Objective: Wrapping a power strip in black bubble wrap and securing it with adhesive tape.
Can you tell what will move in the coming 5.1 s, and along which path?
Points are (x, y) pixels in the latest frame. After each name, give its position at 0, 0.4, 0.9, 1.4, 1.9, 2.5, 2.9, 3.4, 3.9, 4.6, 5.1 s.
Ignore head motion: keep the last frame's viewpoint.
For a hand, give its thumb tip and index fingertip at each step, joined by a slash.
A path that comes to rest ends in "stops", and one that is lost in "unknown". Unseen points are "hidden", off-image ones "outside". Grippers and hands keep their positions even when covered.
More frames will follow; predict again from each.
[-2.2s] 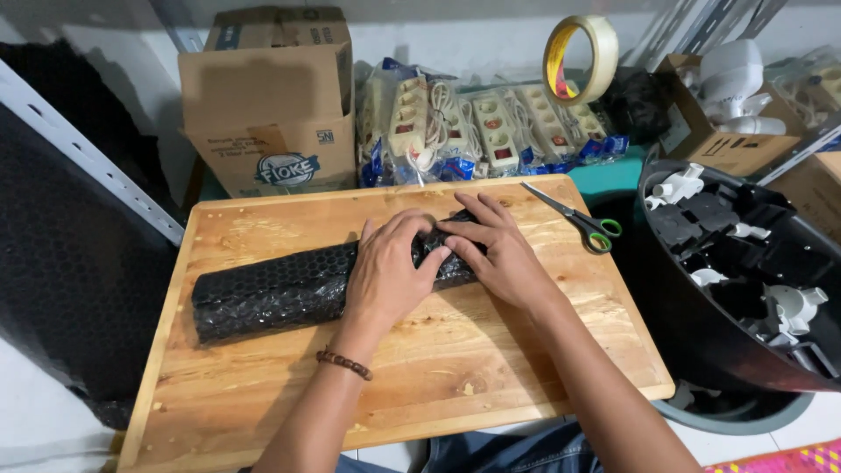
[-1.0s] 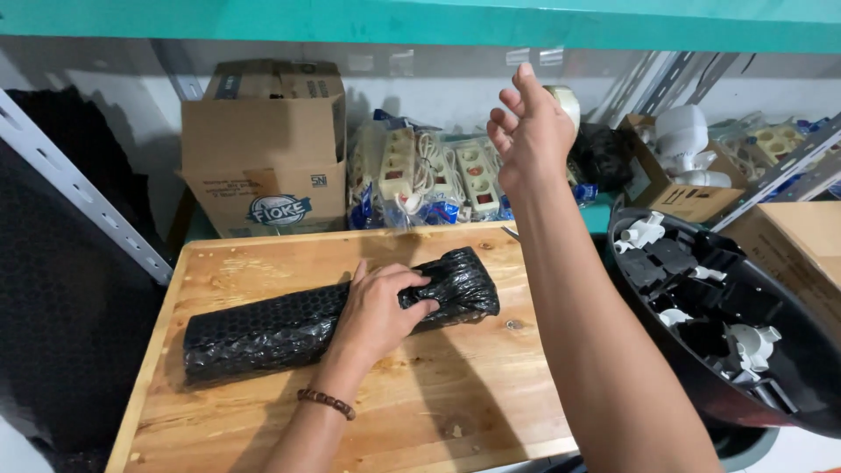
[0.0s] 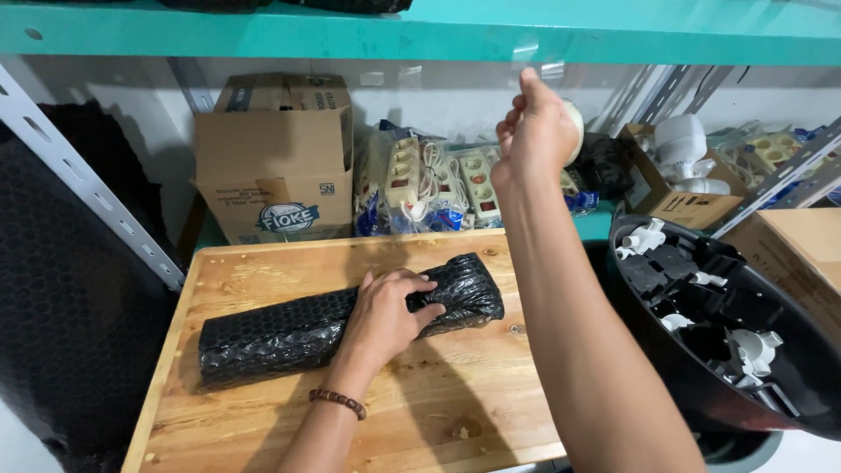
strip of clear adhesive tape: (526, 55) (466, 265) (449, 298) (449, 301) (445, 302) (445, 305) (447, 309) (448, 311) (448, 312) hidden hidden
right hand: (526, 73)/(525, 88) (478, 265)/(484, 288) (455, 303)/(463, 329) (454, 307)/(457, 332) (450, 310)/(454, 333) (448, 318)/(456, 340) (450, 321)/(456, 343) (450, 328)/(453, 345) (449, 339)/(468, 339) (445, 333)/(438, 295) (448, 284)/(455, 249)

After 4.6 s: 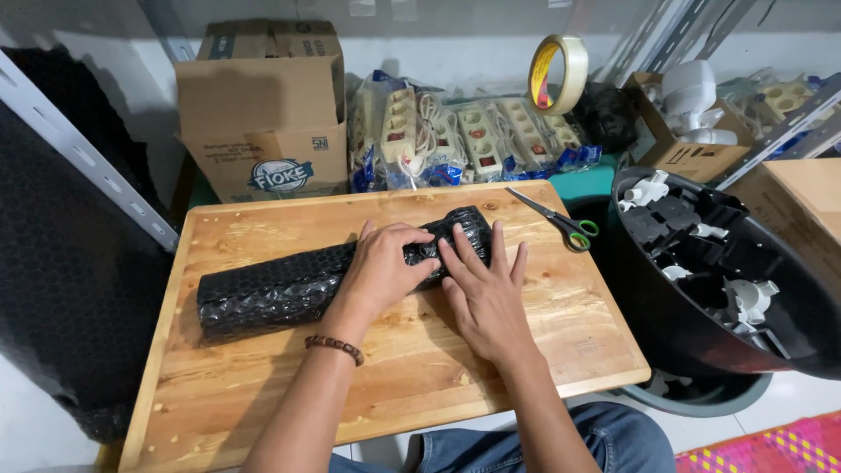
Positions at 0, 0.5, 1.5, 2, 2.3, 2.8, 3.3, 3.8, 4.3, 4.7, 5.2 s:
power strip wrapped in black bubble wrap: (344, 276) (344, 276) (352, 282) (352, 287) (352, 289) (349, 292) (345, 287) (346, 290) stops
left hand: (436, 263)/(435, 237) (438, 264)/(437, 239) (445, 282)/(444, 258) (445, 285)/(444, 264) (446, 284)/(444, 263) (452, 279)/(446, 275) (442, 260)/(424, 232) (447, 275)/(427, 235) (436, 273)/(432, 238) stops
right hand: (448, 281)/(440, 243) (450, 234)/(457, 199) (463, 245)/(478, 194) (451, 268)/(465, 216) (450, 268)/(453, 223) (450, 274)/(448, 230) (448, 277)/(449, 231) (451, 280)/(453, 235) (451, 283)/(454, 238) (452, 286)/(450, 231) (563, 37)/(547, 43)

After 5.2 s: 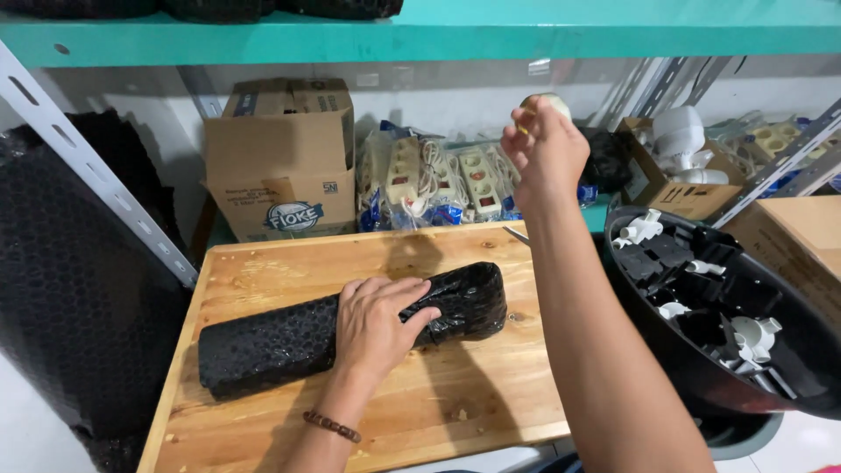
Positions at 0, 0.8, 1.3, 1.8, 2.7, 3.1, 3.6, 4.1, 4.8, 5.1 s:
strip of clear adhesive tape: hidden (544, 52) (461, 252) (438, 292) (438, 306) (437, 311) (436, 310) (438, 311) stops
left hand: (433, 316)/(426, 284) (436, 310)/(426, 285) (431, 318)/(430, 288) (427, 321)/(430, 276) (430, 320)/(431, 290) (432, 321)/(430, 291) (433, 323)/(431, 293) (436, 325)/(429, 294) (429, 329)/(432, 299) (427, 333)/(429, 300)
right hand: (541, 102)/(528, 106) (545, 58)/(537, 68) (461, 251)/(460, 271) (446, 297)/(447, 325) (446, 304)/(447, 327) (445, 314)/(443, 326) (443, 314)/(443, 337) (446, 317)/(483, 350) (433, 325)/(503, 260) (434, 331)/(498, 259)

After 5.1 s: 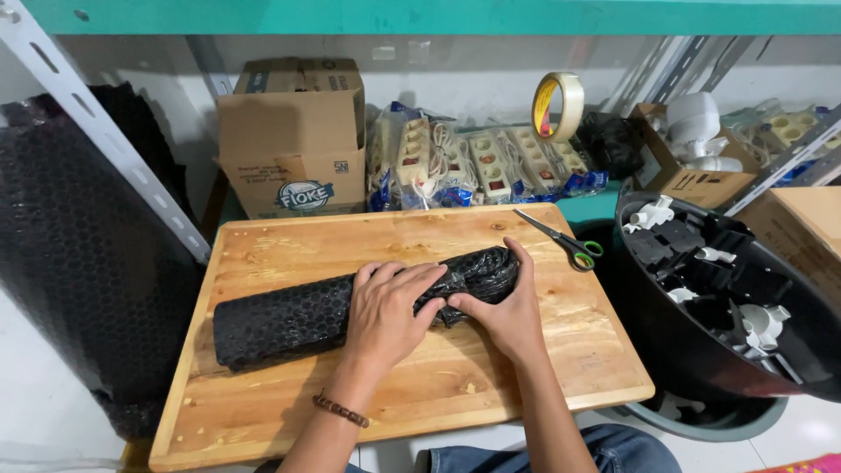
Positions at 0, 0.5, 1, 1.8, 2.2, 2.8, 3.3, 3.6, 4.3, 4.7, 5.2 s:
power strip wrapped in black bubble wrap: (367, 309) (362, 305) (345, 322) (395, 335) (428, 321) (422, 295) (398, 311) (393, 312) (396, 310) stops
left hand: (439, 303)/(442, 272) (418, 304)/(397, 262) (405, 273)/(365, 277) (402, 275)/(358, 252) (380, 302)/(418, 249) (433, 292)/(388, 260) (462, 274)/(447, 256) (450, 273)/(451, 262) (470, 275)/(455, 271) (469, 273)/(460, 291) (471, 275)/(470, 282)
right hand: (446, 301)/(510, 233) (451, 298)/(518, 234) (456, 282)/(500, 236) (408, 293)/(410, 249) (397, 350)/(416, 268) (484, 273)/(482, 273) (472, 268)/(473, 265) (471, 269)/(473, 266) (515, 240)/(519, 250) (514, 243)/(522, 252) (523, 239)/(521, 242)

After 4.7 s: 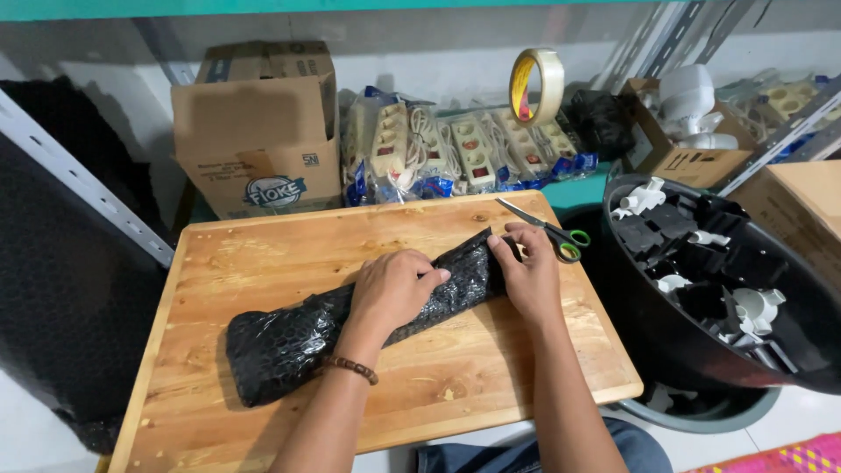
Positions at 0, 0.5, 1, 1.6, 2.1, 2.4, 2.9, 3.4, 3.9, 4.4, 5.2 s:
power strip wrapped in black bubble wrap: (372, 313) (373, 318) (374, 317) (368, 316) (373, 315) (372, 316) (367, 319) (370, 311) (370, 311) (371, 314) (394, 314)
left hand: (444, 273)/(437, 291) (444, 276)/(445, 282) (439, 276)/(440, 282) (441, 271)/(436, 279) (446, 268)/(439, 271) (444, 263)/(434, 273) (440, 266)/(429, 260) (439, 262)/(429, 262) (435, 255)/(430, 257) (416, 232)/(420, 224) (464, 275)/(447, 257)
right hand: (493, 238)/(502, 246) (503, 234)/(501, 236) (499, 235)/(498, 244) (495, 242)/(497, 251) (499, 243)/(496, 257) (487, 248)/(495, 268) (478, 249)/(509, 243) (504, 236)/(516, 239) (448, 258)/(455, 245) (423, 275)/(454, 251) (458, 257)/(476, 242)

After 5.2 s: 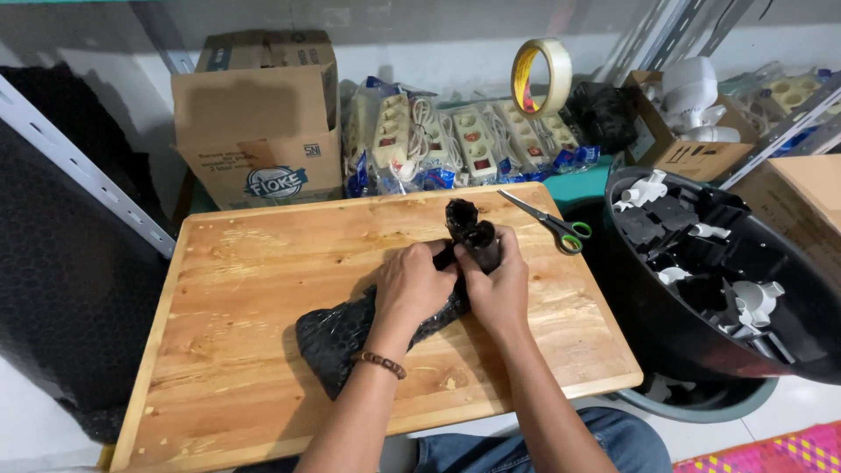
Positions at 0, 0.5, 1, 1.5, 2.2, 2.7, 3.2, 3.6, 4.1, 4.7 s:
power strip wrapped in black bubble wrap: (394, 305) (389, 312) (385, 317) (384, 320) (377, 304) (380, 300) stops
left hand: (465, 266)/(447, 249) (413, 246)/(440, 229) (423, 259)/(428, 247) (420, 271)/(431, 259) (442, 288)/(412, 251) (437, 296)/(409, 251) (440, 295)/(413, 251) (432, 283)/(417, 252) (403, 271)/(421, 261) (413, 279)/(424, 256)
right hand: (459, 249)/(477, 233) (456, 284)/(448, 247) (436, 319)/(431, 274) (446, 311)/(427, 274) (436, 306)/(444, 237) (458, 281)/(442, 241) (452, 280)/(434, 262) (447, 267)/(443, 268) (436, 283)/(428, 265) (463, 297)/(453, 273)

